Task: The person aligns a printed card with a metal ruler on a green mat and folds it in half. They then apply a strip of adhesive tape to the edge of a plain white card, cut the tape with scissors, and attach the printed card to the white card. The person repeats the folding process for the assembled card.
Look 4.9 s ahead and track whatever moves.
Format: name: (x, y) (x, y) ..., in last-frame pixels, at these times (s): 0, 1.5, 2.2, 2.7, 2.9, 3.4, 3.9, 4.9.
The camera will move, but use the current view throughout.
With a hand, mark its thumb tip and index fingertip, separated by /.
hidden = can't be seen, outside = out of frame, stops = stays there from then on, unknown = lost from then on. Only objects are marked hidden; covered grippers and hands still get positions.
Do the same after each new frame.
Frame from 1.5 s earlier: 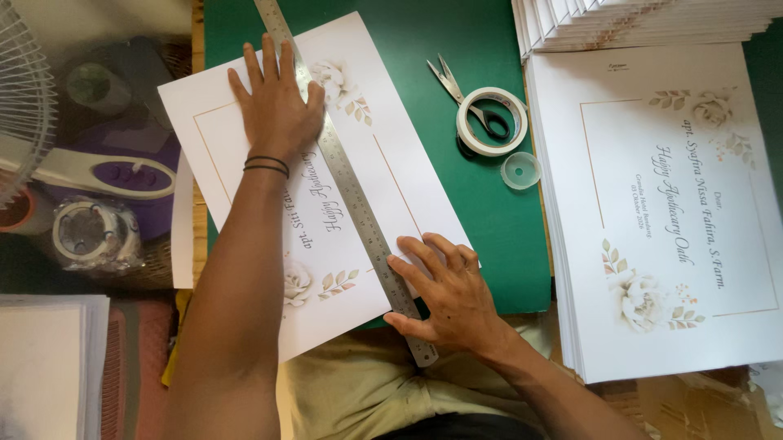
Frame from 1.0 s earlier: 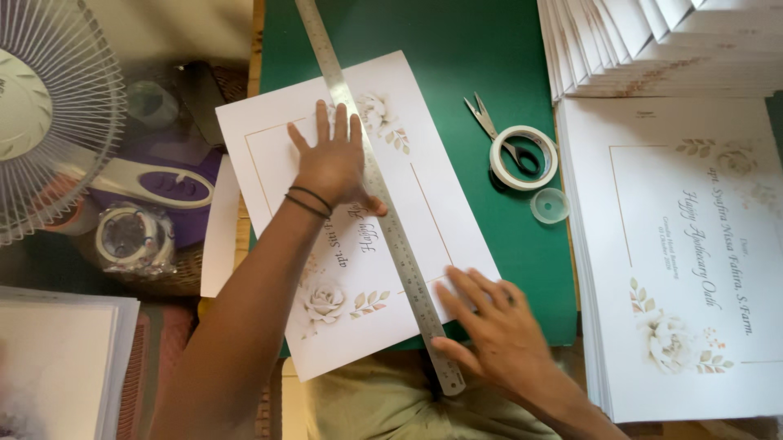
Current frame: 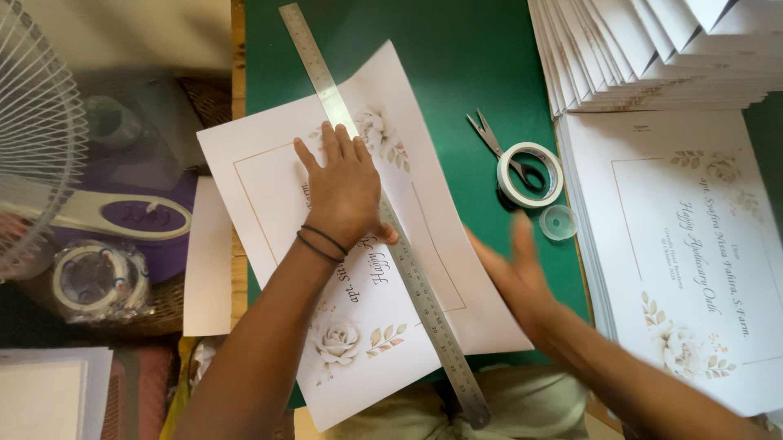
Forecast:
folded floral printed card: (365, 238) (369, 241) (339, 252) (331, 252) (334, 257) (339, 256) (338, 251) (351, 294)
long metal ruler: (384, 216) (529, 243) (404, 328) (378, 271) (376, 269) (396, 291) (535, 332) (535, 332)
small clear plastic lid: (558, 222) (558, 222) (568, 218) (391, 177) (337, 64) (471, 358) (558, 227) (558, 227)
left hand: (392, 247)/(353, 141) (358, 216)/(336, 176) (420, 270)/(344, 177) (415, 285)/(361, 183) (417, 286)/(367, 183) (418, 289)/(365, 181) (471, 354)/(420, 249) (285, 179)/(223, 149)
right hand: (518, 223)/(450, 227) (557, 347)/(546, 293) (552, 251)/(558, 234) (402, 199)/(383, 189) (339, 77)/(333, 80) (486, 384)/(478, 372) outside (513, 413)/(496, 355)

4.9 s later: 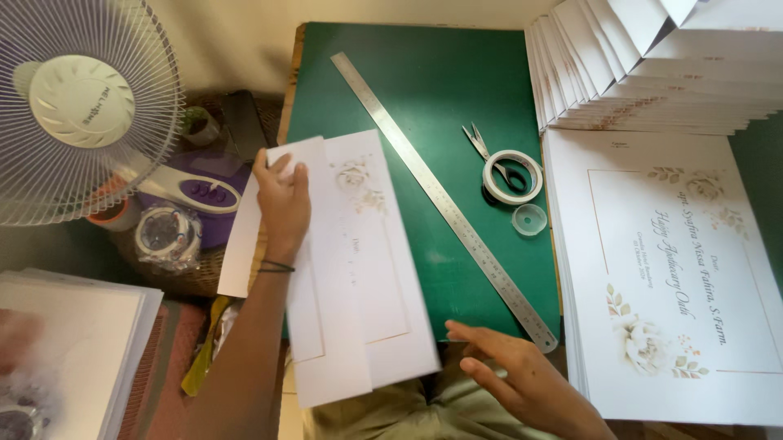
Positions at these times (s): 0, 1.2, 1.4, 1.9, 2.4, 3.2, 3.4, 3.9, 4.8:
folded floral printed card: (350, 263) (349, 233) (349, 235) (344, 234) (339, 232) (346, 231) (347, 228) stops
long metal ruler: (440, 198) (374, 199) (370, 198) (375, 199) (383, 196) (366, 198) (365, 195) (367, 195) (381, 190)
left hand: (307, 163)/(270, 145) (369, 150)/(346, 113) (367, 151)/(346, 113) (366, 150)/(346, 115) (368, 141)/(345, 113) (391, 243)/(362, 167) (392, 242)/(365, 156) (391, 241)/(368, 150) (404, 238)/(400, 178)
right hand: (470, 363)/(461, 316) (410, 343)/(428, 308) (412, 342)/(421, 297) (410, 340)/(422, 288) (409, 347)/(417, 293) (461, 299)/(450, 279) (421, 229)/(402, 219) (384, 165)/(384, 148) (460, 357)/(453, 306)

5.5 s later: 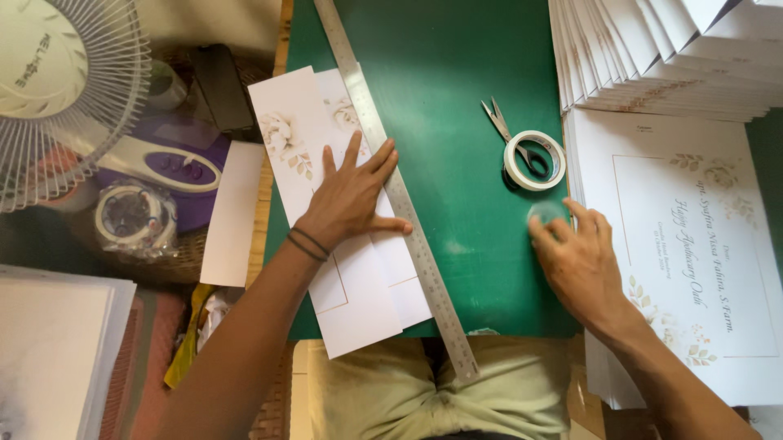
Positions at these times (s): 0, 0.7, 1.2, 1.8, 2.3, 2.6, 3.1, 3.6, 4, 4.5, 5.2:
folded floral printed card: (343, 210) (343, 205) (344, 205) (342, 218) (558, 260) (722, 271) (742, 276) stops
long metal ruler: (395, 181) (385, 194) (387, 190) (449, 162) stops
small clear plastic lid: (546, 218) (351, 39) (421, 105) (534, 214) stops
flat printed card with white back: (685, 251) (685, 251) (685, 251) (685, 251) (685, 251) (685, 251) (628, 249) (622, 244) (615, 234) (677, 303) (391, 310)
left hand: (413, 237)/(393, 153) (404, 253)/(369, 161) (410, 250)/(376, 154) (367, 343)/(350, 273) (450, 402)/(452, 358) (430, 366)/(431, 332) (393, 328)/(393, 300) (390, 320)/(392, 293) (390, 318)/(392, 292) (398, 331)/(400, 299) (230, 330)/(237, 297)
right hand: (534, 245)/(527, 218) (355, 49)/(349, 53) (464, 358)/(466, 348) (447, 351)/(449, 340) (563, 410)/(535, 425) (709, 391)/(690, 430) (612, 414)/(583, 384) (610, 411)/(594, 382) (599, 386)/(597, 355) (665, 377)/(675, 348) (374, 324)/(364, 289)

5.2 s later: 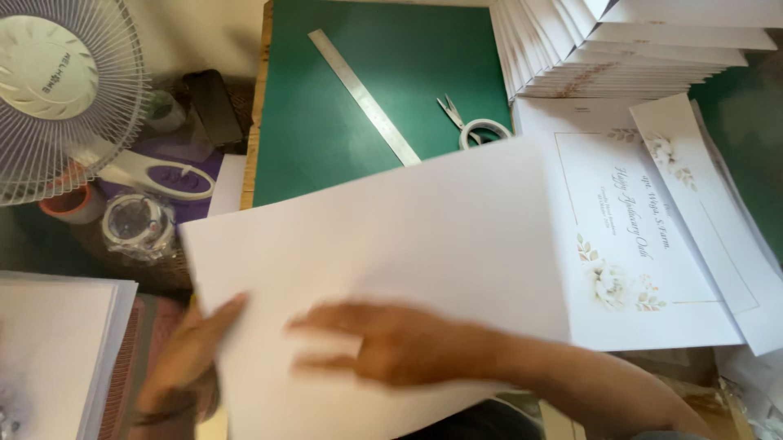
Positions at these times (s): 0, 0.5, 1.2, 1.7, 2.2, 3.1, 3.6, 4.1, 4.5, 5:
flat printed card with white back: (379, 287) (268, 308) (281, 299) (301, 263) (301, 263) (302, 269) (299, 268) stops
white adhesive tape roll: (486, 134) (469, 145) (441, 173) (444, 292) (469, 303) (469, 316) (471, 319) (468, 313) (467, 309) (476, 324)
left hand: (236, 307)/(242, 284) (134, 326)/(147, 326) (149, 302)/(150, 296) (179, 257)/(166, 236) (384, 183)/(386, 183) (347, 134)/(345, 136) (348, 134)/(345, 136) (345, 133)/(335, 134) (349, 129)/(340, 130) (445, 311)/(450, 272)
right hand: (358, 285)/(348, 255) (458, 162)/(463, 156) (450, 208)/(453, 202) (456, 338)/(447, 325) (458, 338)/(454, 293) (470, 320)/(459, 314) (471, 320)/(460, 312) (469, 320)/(457, 310) (460, 317)/(453, 306) (481, 323)/(465, 309)

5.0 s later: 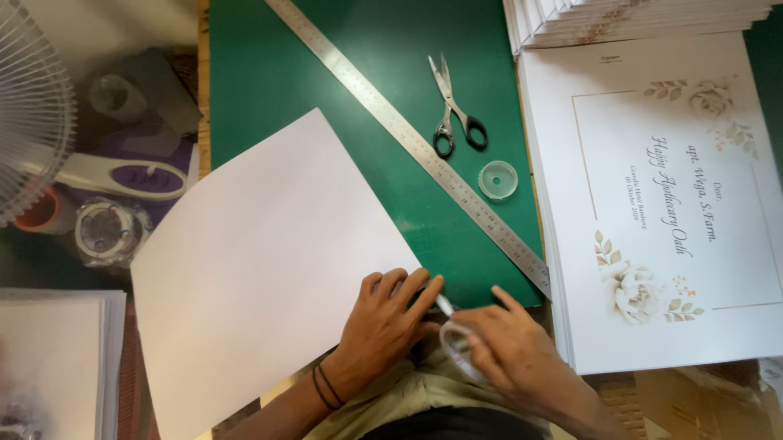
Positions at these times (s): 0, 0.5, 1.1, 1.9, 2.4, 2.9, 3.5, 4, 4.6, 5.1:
flat printed card with white back: (272, 269) (268, 284) (257, 287) (255, 295) (248, 288) (256, 288) (268, 278) (277, 274) stops
white adhesive tape roll: (462, 351) (441, 288) (426, 258) (442, 269) (429, 263) (433, 272) (490, 273) (494, 269) (482, 272) (479, 272)
black-handled scissors: (451, 105) (451, 105) (440, 118) (486, 238) (490, 187) (433, 111) (442, 105) stops
left hand: (433, 322)/(437, 280) (429, 291)/(424, 276) (406, 246)/(412, 280) (419, 254)/(416, 262) (410, 248)/(411, 255) (414, 252)/(414, 263) (428, 288)/(435, 268) (418, 301)/(435, 266) (423, 299)/(426, 277) (421, 296)/(436, 272)
right hand: (474, 339)/(457, 320) (444, 294)/(426, 265) (459, 154)/(461, 117) (521, 242)/(487, 219) (525, 201)/(497, 164) (436, 154)/(443, 141) (468, 310)/(458, 302) (476, 303)/(463, 295) (461, 309)/(454, 298) (460, 308)/(452, 298)

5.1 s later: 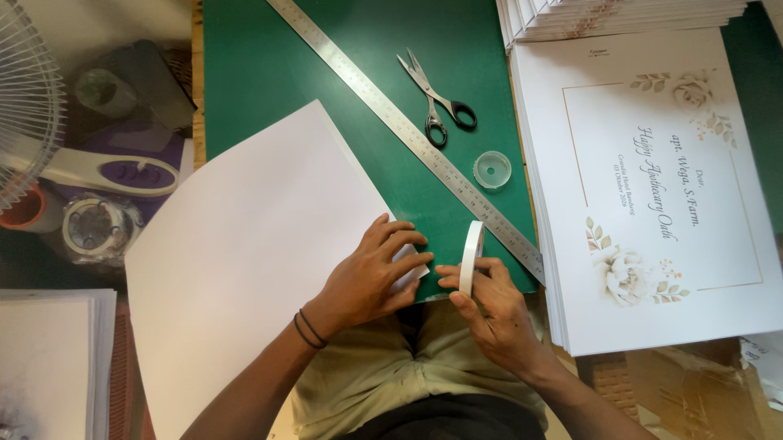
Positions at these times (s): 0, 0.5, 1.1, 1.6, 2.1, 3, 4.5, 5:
flat printed card with white back: (267, 266) (266, 265) (263, 266) (271, 264) (271, 264) (283, 262) (271, 269) (264, 270)
white adhesive tape roll: (471, 258) (472, 258) (445, 269) (417, 291) (450, 308) (449, 316) (442, 285) (440, 285)
left hand: (414, 284)/(429, 259) (413, 286)/(424, 265) (412, 287)/(417, 266) (390, 242)/(406, 245) (310, 116)/(311, 121) (311, 103)/(305, 109) (427, 286)/(424, 267) (416, 262)/(411, 265)
right hand: (452, 294)/(444, 285) (452, 294)/(444, 284) (425, 312)/(428, 293) (436, 328)/(424, 323) (445, 323)/(446, 284) (449, 303)/(438, 285) (440, 294)/(427, 256) (438, 126)/(455, 100)

